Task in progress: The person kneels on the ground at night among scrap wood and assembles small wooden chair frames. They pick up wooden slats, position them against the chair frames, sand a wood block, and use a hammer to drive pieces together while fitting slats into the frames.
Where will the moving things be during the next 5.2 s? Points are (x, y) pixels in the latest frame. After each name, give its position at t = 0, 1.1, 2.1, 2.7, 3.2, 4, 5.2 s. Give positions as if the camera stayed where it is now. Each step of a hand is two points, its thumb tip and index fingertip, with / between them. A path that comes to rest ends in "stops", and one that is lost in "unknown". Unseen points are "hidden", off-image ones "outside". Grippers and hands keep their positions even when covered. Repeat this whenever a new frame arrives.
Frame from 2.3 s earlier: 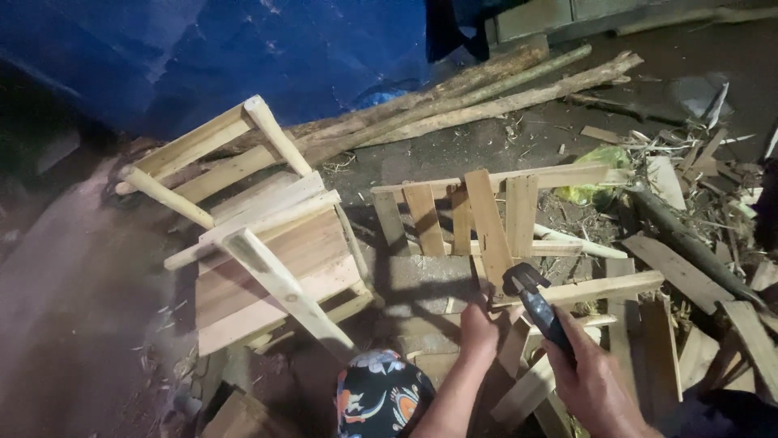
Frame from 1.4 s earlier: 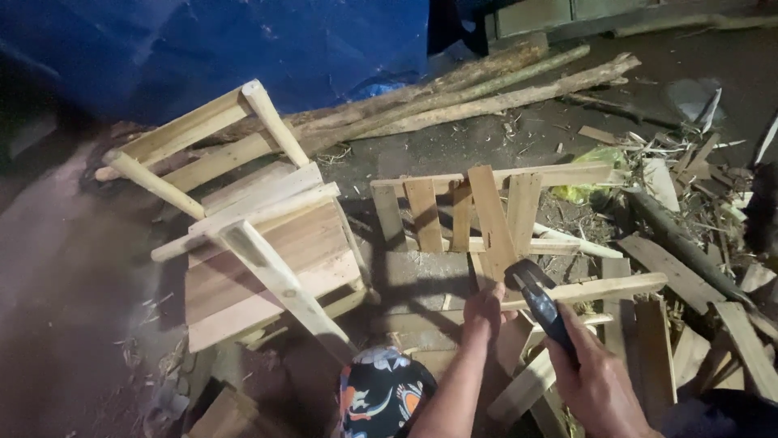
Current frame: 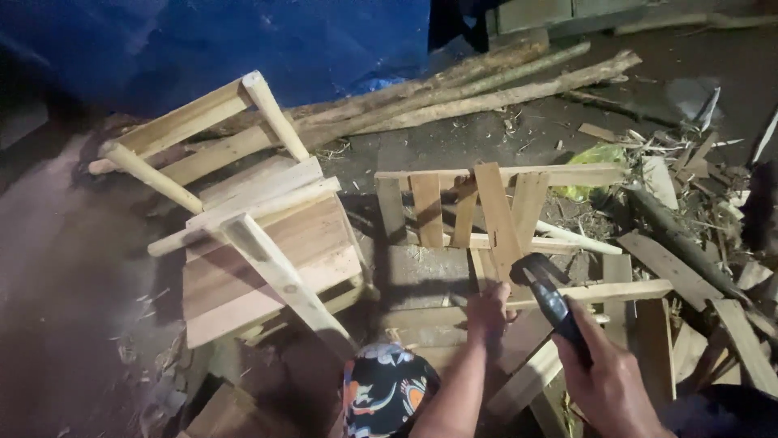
claw hammer with black handle: (551, 301) (638, 319) (600, 364) (605, 369) (605, 369) (605, 369) (613, 347)
long flat brown wooden slat: (498, 224) (511, 218) (510, 221) stops
short wooden board: (523, 341) (523, 341) (523, 341) (544, 322) (541, 320) (528, 323) (519, 333)
right hand: (564, 349)/(572, 303) (626, 330)/(631, 317) (573, 366)/(592, 359) (541, 325)/(544, 326) (528, 330)/(532, 318) (523, 346)/(525, 331) (606, 377)/(618, 356)

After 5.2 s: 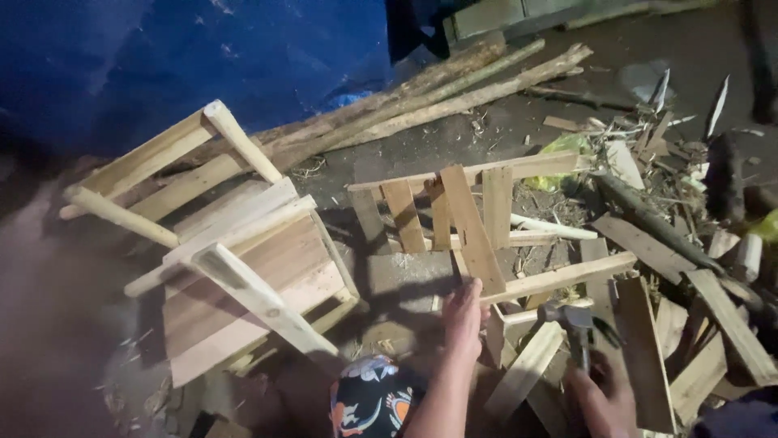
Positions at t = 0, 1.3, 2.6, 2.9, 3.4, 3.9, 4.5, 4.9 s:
claw hammer with black handle: (580, 341) (507, 314) (568, 295) (545, 300) (527, 304) (517, 312) (507, 332) (510, 317)
long flat brown wooden slat: (473, 231) (463, 230) (473, 236) (472, 232) (462, 229) (465, 233) (462, 238) (457, 236)
left hand: (475, 281)/(476, 287) (468, 295)/(479, 298) (477, 287)/(485, 300) (480, 291)/(488, 294) (468, 303)/(471, 299) (470, 301)/(477, 303) (468, 297)/(474, 310) (460, 296)/(468, 310)
right hand: (575, 372)/(585, 349) (509, 350)/(506, 300) (566, 331)/(570, 276) (546, 337)/(547, 287) (530, 342)/(526, 299) (520, 348)/(517, 303) (516, 370)/(504, 319) (519, 358)/(512, 314)

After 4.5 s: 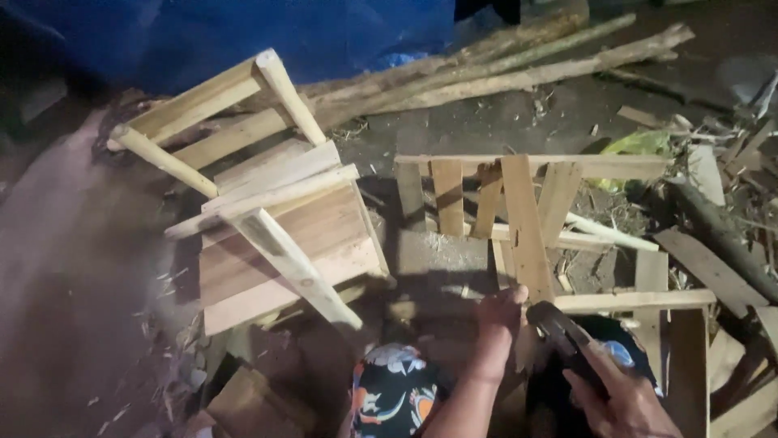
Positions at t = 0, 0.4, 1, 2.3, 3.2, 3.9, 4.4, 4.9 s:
claw hammer with black handle: (566, 341) (570, 324) (574, 317) (553, 336) (566, 317) (550, 345) (540, 357) (535, 371)
left hand: (522, 293)/(525, 307) (514, 291)/(521, 307) (512, 287)/(520, 304) (513, 290)/(516, 298) (516, 293)/(520, 290) (517, 291)/(519, 303) (514, 290)/(519, 292) (514, 290)/(520, 293)
right hand: (573, 385)/(569, 328) (576, 371)/(577, 323) (576, 359)/(581, 314) (575, 376)/(561, 320) (574, 368)/(571, 321) (580, 387)/(560, 333) (579, 381)/(551, 340) (575, 388)/(546, 354)

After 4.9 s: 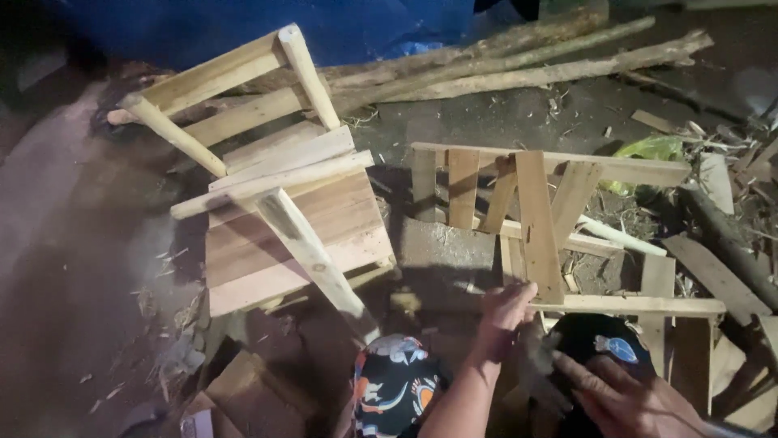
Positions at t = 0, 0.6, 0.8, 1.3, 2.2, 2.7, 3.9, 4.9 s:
claw hammer with black handle: (550, 375) (582, 330) (586, 325) (585, 321) (564, 338) (571, 337) (603, 323) (772, 421)
long flat brown wooden slat: (539, 226) (537, 228) (537, 231) (535, 228) (537, 233) (538, 234) (539, 231) (551, 236)
left hand: (530, 294)/(535, 297) (530, 294)/(530, 305) (541, 316)/(534, 297) (529, 314)/(536, 293) (531, 294)/(535, 305) (535, 309)/(530, 318) (532, 309)/(532, 320) (546, 294)/(545, 293)
right hand: (589, 394)/(562, 359) (595, 380)/(588, 329) (593, 377)/(592, 331) (592, 370)/(593, 339) (595, 375)/(581, 327) (597, 380)/(584, 327) (606, 369)/(607, 323) outside

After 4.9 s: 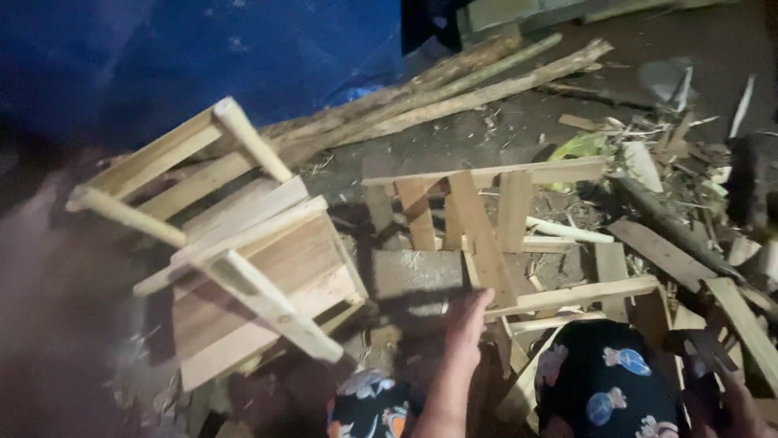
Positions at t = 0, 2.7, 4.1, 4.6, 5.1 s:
left hand: (484, 296)/(486, 295) (442, 195)/(437, 168) (445, 194)/(448, 186) (459, 190)/(453, 180) (458, 191)/(453, 182)
right hand: (692, 396)/(714, 361) (636, 311)/(637, 276) (509, 282)/(514, 250) (504, 276)/(502, 247) (525, 288)/(512, 254)

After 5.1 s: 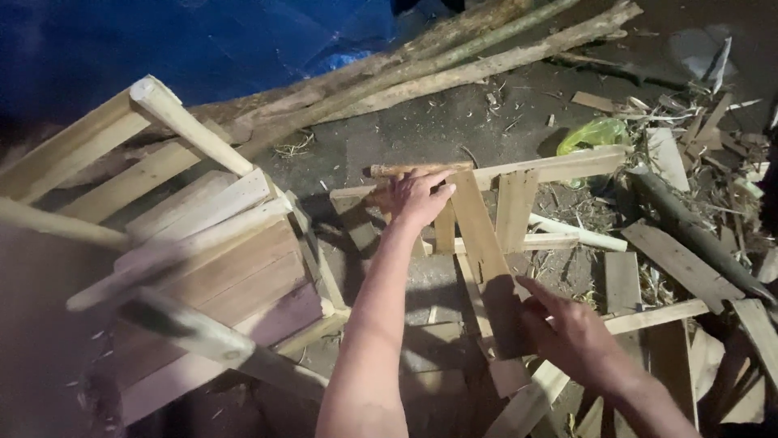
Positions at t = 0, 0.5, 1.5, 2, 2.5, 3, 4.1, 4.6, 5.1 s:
long flat brown wooden slat: (487, 258) (488, 259) (488, 261) (483, 256) (479, 250) (473, 257) (499, 299) (379, 364) (371, 414)
left hand: (456, 185)/(450, 172) (455, 185)/(450, 168) (445, 178)/(451, 170) (454, 178)/(447, 167) (456, 179)/(446, 168) (450, 185)/(445, 173) (490, 250)/(506, 256) (353, 310)/(369, 280) (307, 352)/(336, 322)
right hand: (530, 314)/(517, 270) (523, 374)/(514, 358) (511, 363)/(503, 352) (508, 363)/(493, 346) (498, 359)/(491, 342) (490, 363)/(496, 349) outside outside outside

